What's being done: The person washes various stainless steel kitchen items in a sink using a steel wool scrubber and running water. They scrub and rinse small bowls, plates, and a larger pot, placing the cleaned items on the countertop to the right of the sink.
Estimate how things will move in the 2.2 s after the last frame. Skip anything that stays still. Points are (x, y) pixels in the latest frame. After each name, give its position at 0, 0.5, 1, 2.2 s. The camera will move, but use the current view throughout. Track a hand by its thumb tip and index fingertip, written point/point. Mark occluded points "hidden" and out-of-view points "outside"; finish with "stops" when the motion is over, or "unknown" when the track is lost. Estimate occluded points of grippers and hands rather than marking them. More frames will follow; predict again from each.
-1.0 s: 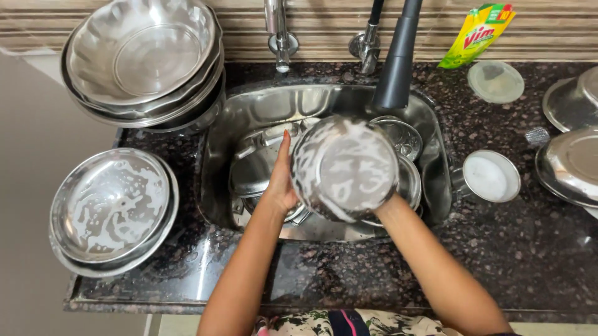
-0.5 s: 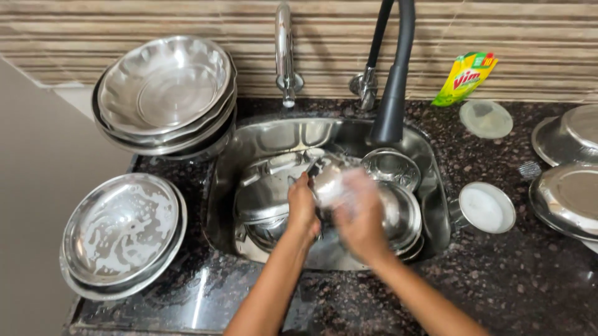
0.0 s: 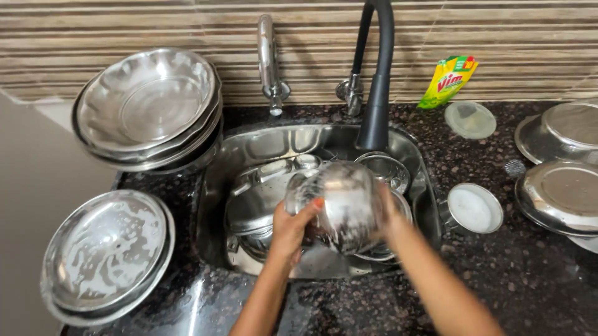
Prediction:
steel wool scrubber: (392, 199) (438, 187) (463, 208) (463, 208)
left hand: (329, 208)/(327, 198) (360, 219)/(341, 201) (360, 209)/(348, 194) (324, 171)/(335, 186)
right hand: (353, 173)/(335, 177) (437, 185)/(441, 178) (379, 138)/(379, 130) (330, 163)/(327, 151)

